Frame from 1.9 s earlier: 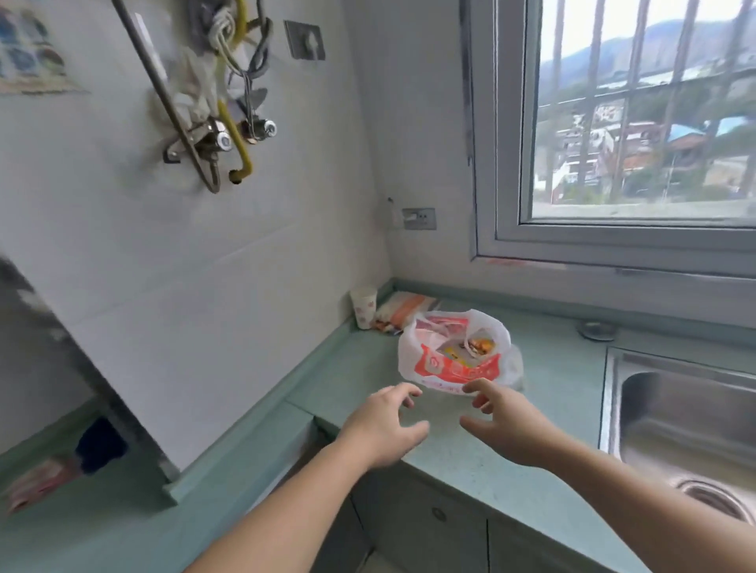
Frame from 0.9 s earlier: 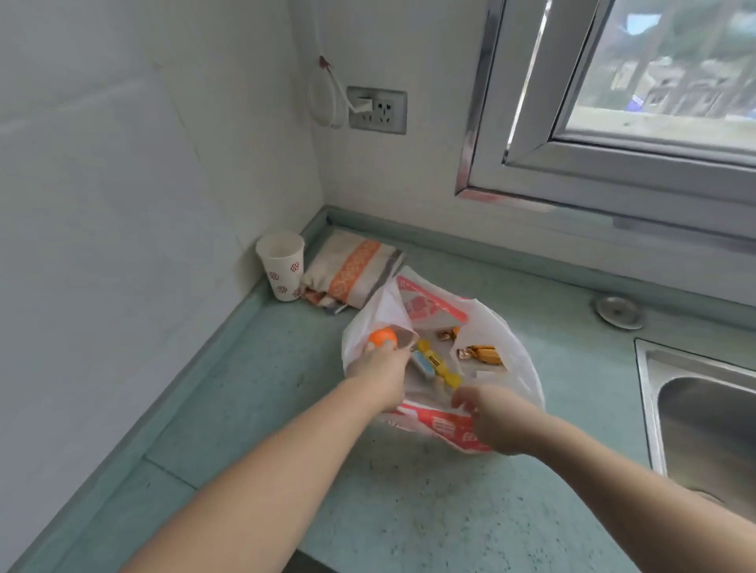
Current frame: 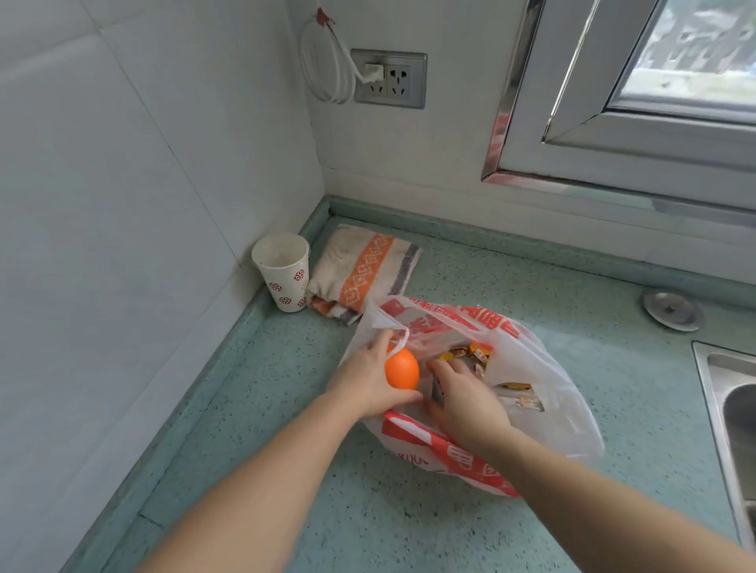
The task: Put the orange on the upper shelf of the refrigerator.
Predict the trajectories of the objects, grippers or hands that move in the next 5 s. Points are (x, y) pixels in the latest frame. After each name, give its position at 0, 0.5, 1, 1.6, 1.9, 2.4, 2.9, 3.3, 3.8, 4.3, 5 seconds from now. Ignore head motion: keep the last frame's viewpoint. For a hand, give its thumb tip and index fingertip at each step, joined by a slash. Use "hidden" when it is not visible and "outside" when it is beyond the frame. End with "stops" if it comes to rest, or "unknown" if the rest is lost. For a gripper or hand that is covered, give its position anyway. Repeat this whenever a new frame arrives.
orange: (402, 369) (404, 369) (407, 369) (449, 354) (485, 338) outside hidden hidden hidden hidden hidden
white and red plastic bag: (472, 392) (466, 390) (464, 397) (469, 417) (469, 417) (469, 417) hidden hidden hidden hidden hidden
white wrapped candy: (522, 402) (522, 402) (506, 388) (484, 371) (567, 339) outside hidden hidden hidden hidden hidden
left hand: (424, 392)/(400, 333) (403, 382)/(415, 357) (413, 388)/(410, 329) (475, 383)/(444, 320) (508, 367)/(484, 297) outside unknown
right hand: (423, 391)/(426, 366) (431, 395)/(435, 370) (484, 417)/(487, 385) (501, 378)/(488, 386) (571, 356)/(551, 358) unknown

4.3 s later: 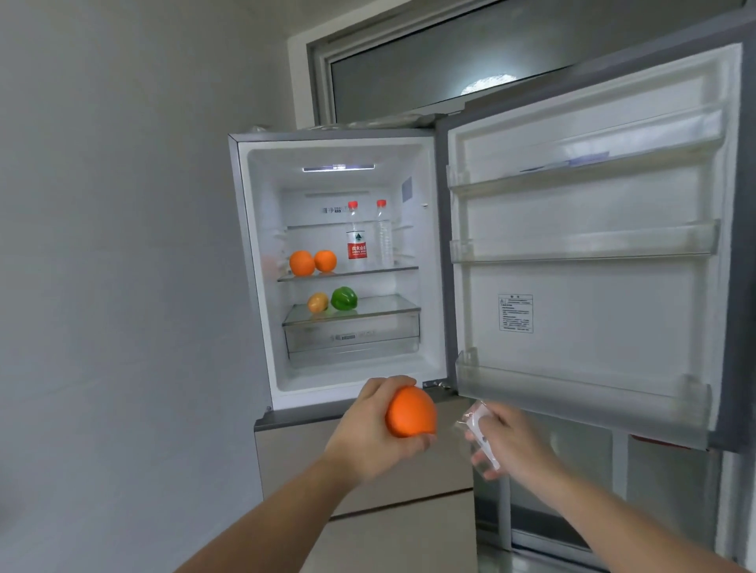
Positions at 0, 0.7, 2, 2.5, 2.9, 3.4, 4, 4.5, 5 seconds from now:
orange: (411, 412) (420, 335) (367, 289) (328, 253) (329, 258) (328, 258) (322, 259) stops
white wrapped candy: (480, 434) (478, 327) hidden hidden hidden hidden hidden hidden hidden
left hand: (433, 438)/(416, 379) (433, 351)/(426, 317) (378, 303)/(370, 275) (330, 263)/(325, 240) (328, 266)/(326, 245) (328, 263)/(321, 247) (324, 279)/(322, 259) (341, 299)/(342, 275) (402, 343)/(417, 318)
right hand: (483, 418)/(465, 425) (480, 333)/(473, 332) (364, 293)/(374, 280) (325, 263)/(329, 241) (329, 263)/(331, 244) (330, 265)/(331, 243) (342, 272)/(347, 252) (366, 295)/(374, 274) (428, 343)/(442, 317)

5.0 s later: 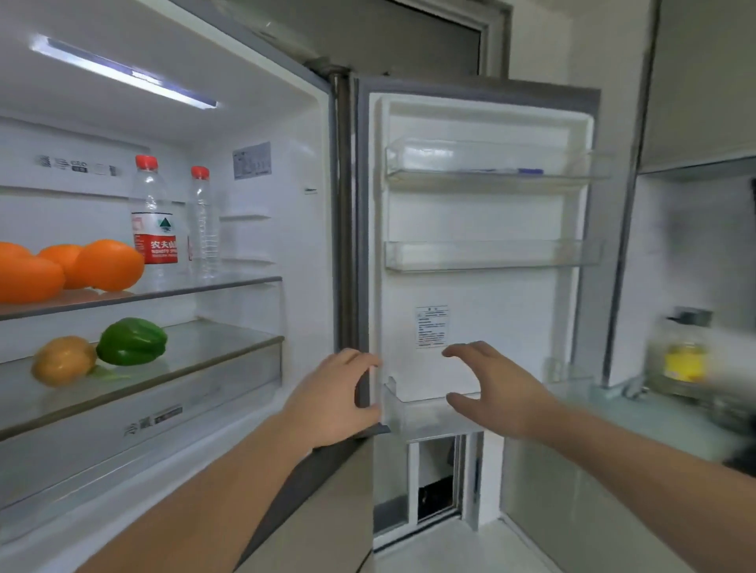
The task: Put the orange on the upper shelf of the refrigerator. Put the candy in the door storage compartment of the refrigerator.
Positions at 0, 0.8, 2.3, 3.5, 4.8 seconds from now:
left hand: (382, 402)/(384, 357) outside unknown

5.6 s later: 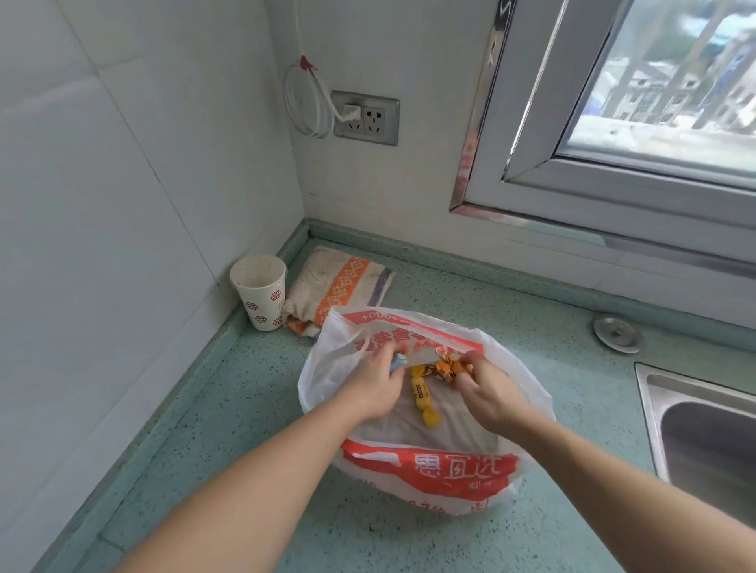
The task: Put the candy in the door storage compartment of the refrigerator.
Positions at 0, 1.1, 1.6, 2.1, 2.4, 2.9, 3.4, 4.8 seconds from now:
light blue wrapped candy: (398, 362) (725, 346) hidden hidden hidden hidden hidden hidden
orange-gold wrapped candy: (461, 370) outside hidden hidden hidden hidden hidden hidden
left hand: (405, 361)/(404, 349) outside/(741, 391) unknown
right hand: (456, 366)/(453, 365) outside unknown

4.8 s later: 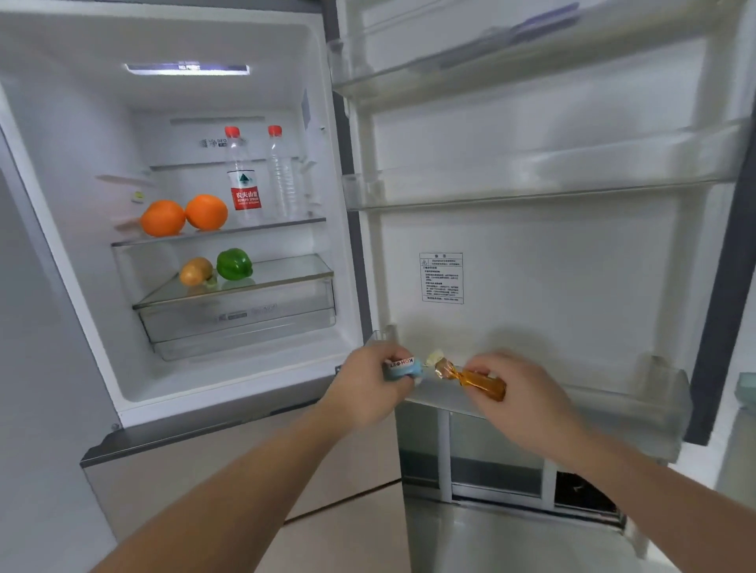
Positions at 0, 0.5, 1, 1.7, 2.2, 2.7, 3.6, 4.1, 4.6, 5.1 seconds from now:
light blue wrapped candy: (403, 367) (441, 337) (452, 358) (442, 380) (442, 380) (442, 380) hidden hidden hidden hidden
orange-gold wrapped candy: (475, 379) (479, 334) (491, 376) (473, 387) (473, 387) (473, 387) hidden hidden hidden hidden
left hand: (413, 375)/(415, 362) (443, 341)/(440, 335) (454, 356)/(453, 343) (438, 332)/(443, 334) (472, 338)/(479, 328) (613, 448)/(639, 428) unknown
right hand: (463, 387)/(456, 373) (469, 338)/(468, 339) (473, 367)/(477, 355) (464, 355)/(468, 359) (491, 343)/(494, 334) (708, 530)/(743, 499) unknown

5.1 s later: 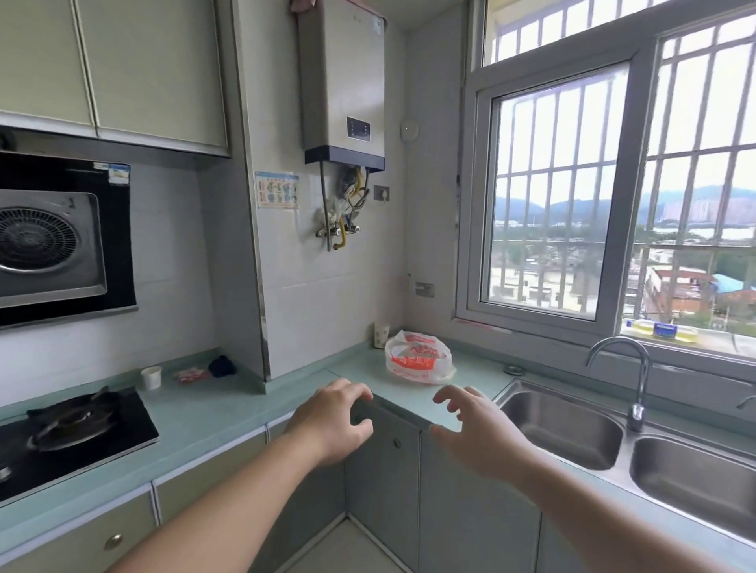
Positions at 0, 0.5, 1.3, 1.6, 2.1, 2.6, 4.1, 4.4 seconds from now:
yellow wrapped candy: hidden hidden (422, 360) (422, 360) (422, 360) (425, 367) (418, 353) (402, 352)
left hand: (371, 416)/(373, 394) (371, 369)/(373, 359) (403, 322)/(402, 318) (406, 321)/(408, 318) (419, 341)/(422, 341) (427, 363)/(427, 362) (419, 352)/(418, 358) (403, 352)/(401, 357)
right hand: (429, 420)/(430, 394) (413, 368)/(417, 355) (424, 321)/(426, 317) (426, 317)/(428, 315) (433, 340)/(431, 342) (436, 358)/(434, 361) (446, 346)/(441, 351) (424, 355)/(427, 363)

